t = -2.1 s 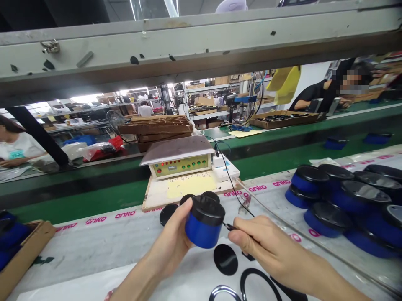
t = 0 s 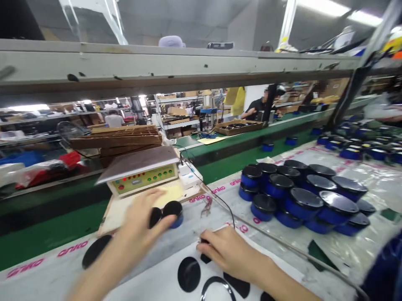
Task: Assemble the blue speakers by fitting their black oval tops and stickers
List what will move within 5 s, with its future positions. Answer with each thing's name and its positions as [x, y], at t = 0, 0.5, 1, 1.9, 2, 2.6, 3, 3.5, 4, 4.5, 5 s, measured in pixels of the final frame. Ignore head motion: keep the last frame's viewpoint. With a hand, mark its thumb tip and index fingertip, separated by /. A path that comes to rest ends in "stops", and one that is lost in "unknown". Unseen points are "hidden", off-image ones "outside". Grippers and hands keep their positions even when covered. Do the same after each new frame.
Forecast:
blue speaker with black top: [263, 207] [265, 206] [272, 209] [155, 255] [152, 254] [156, 241] [156, 240] [156, 249] [182, 232] [195, 206] [195, 206]
blue speaker with black top: [251, 176] [251, 176] [251, 176] [251, 176] [251, 176] [251, 176] [251, 176] [251, 176] [251, 176] [251, 176] [194, 197]
black plug-in test cable: [202, 241] hidden hidden hidden [167, 250] [177, 238] [180, 241] [179, 249] [206, 197] [211, 218] [214, 194]
left hand: [170, 218]/[165, 196] [265, 206]/[255, 192] [296, 225]/[275, 195] [146, 237]/[164, 226] [141, 234]/[161, 227] [156, 250]/[141, 218] [158, 253]/[149, 247] [165, 271]/[148, 225] [188, 244]/[183, 211] [249, 180]/[240, 160] [193, 183]/[209, 189]
right hand: [201, 243]/[202, 246] [211, 249]/[198, 240] [205, 249]/[201, 240] unknown

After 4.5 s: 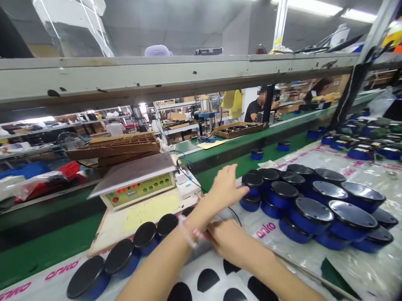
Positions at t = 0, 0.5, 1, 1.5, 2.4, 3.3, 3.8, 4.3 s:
blue speaker with black top: [252, 184] [185, 213] [168, 283] [166, 274] [162, 270] [165, 284] outside [162, 285]
black plug-in test cable: [207, 234] [209, 207] [175, 270] [177, 279] [184, 271] [187, 291] [190, 285] [195, 279]
left hand: [246, 191]/[236, 168] [182, 200]/[200, 205] [155, 268]/[171, 254] [170, 298]/[166, 245] [167, 298]/[152, 249] outside outside/[151, 273] outside/[143, 250]
right hand: [211, 230]/[211, 235] [211, 216]/[208, 223] [173, 273]/[180, 294] [178, 282]/[182, 295] [180, 273]/[181, 289] [178, 283]/[170, 297] unknown

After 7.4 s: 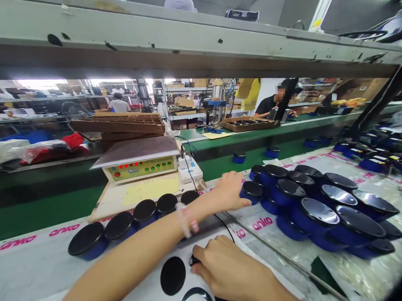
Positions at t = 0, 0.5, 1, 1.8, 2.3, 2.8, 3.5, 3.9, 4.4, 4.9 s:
blue speaker with black top: [251, 192] [193, 231] [127, 284] outside outside [98, 274] [146, 250] stops
blue speaker with black top: [121, 228] [121, 228] [121, 228] [121, 228] [121, 228] [121, 228] [109, 224] [100, 238] [101, 242] outside
blue speaker with black top: [146, 213] [146, 213] [146, 213] [146, 213] [146, 213] [146, 213] [146, 213] [143, 215] [138, 218] [133, 221]
black plug-in test cable: [194, 261] [183, 266] [167, 274] outside hidden hidden [133, 216] [113, 220] [91, 225] [114, 218]
left hand: [251, 206]/[243, 176] [199, 249]/[197, 195] [123, 299]/[139, 248] unknown
right hand: [199, 268]/[202, 271] [203, 226]/[207, 242] [162, 284]/outside outside unknown

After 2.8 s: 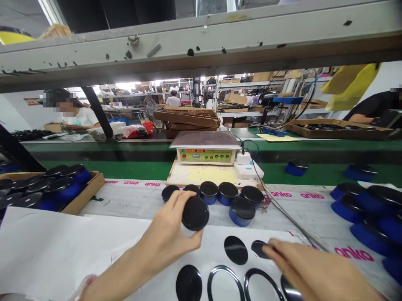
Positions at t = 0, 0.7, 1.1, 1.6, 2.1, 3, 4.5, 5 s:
blue speaker with black top: [195, 214] [221, 216] stops
blue speaker with black top: [170, 193] [170, 193] [170, 193] [170, 193] [170, 193] [188, 204] [186, 206] [186, 206]
blue speaker with black top: [191, 190] [187, 187] [192, 193] [195, 195] [130, 191] stops
blue speaker with black top: [209, 192] [209, 192] [208, 192] [207, 192] [205, 191] [206, 192] [182, 182] [149, 189]
black plug-in test cable: hidden [202, 188] [207, 182] [203, 179] [203, 182] [203, 186] [229, 156] [263, 188]
left hand: [203, 229]/[207, 200] [194, 196]/[188, 176] [203, 206]/[190, 169] [191, 203]/[189, 169] [162, 197]/[156, 176] [194, 215]/[191, 189] [186, 191]/[184, 169] [177, 208]/[173, 179]

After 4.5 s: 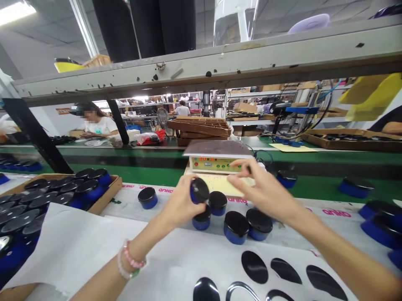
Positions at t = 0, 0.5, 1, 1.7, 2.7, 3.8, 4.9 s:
blue speaker with black top: hidden [271, 205] [249, 193] [249, 193] [249, 193] hidden hidden
blue speaker with black top: [201, 218] [201, 218] [211, 214] [216, 202] [216, 202] [216, 202] hidden
blue speaker with black top: [199, 191] [166, 196] stops
blue speaker with black top: [286, 179] [286, 179] [286, 179] [259, 175] [228, 193] [228, 194] [233, 207]
black plug-in test cable: [247, 169] [282, 203] [285, 188] [290, 161] [252, 197] [250, 197] [258, 198]
left hand: [202, 200]/[200, 179] [191, 218]/[187, 188] [214, 227]/[212, 192] [274, 209]/[248, 168] [245, 199]/[232, 179] [239, 212]/[228, 176] [233, 205]/[237, 183]
right hand: [229, 176]/[244, 176] [281, 216]/[283, 206] unknown

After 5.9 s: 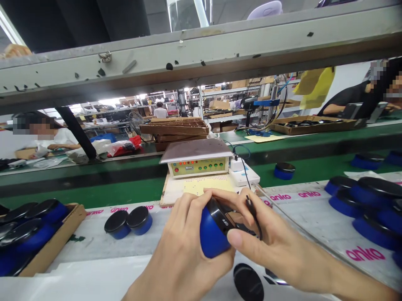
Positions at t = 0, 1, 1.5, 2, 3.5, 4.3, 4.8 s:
blue speaker with black top: hidden hidden hidden hidden [196, 229] [219, 227] [183, 221]
blue speaker with black top: [217, 227] [218, 232] [218, 231] [220, 226] [256, 203] [261, 204] hidden
black plug-in test cable: [251, 207] [252, 214] [252, 216] [243, 214] [253, 198] [232, 199] [238, 191]
left hand: [218, 234]/[215, 194] [218, 240]/[220, 198] [219, 240]/[218, 198] [216, 232]/[213, 194] [198, 246]/[200, 215] [211, 231]/[219, 206] [177, 235]/[190, 212]
right hand: [229, 229]/[229, 220] [228, 235]/[248, 233] [228, 239]/[256, 238] [229, 227]/[223, 221] [255, 211]/[256, 204] [217, 215]/[221, 213] [220, 202]/[223, 198]

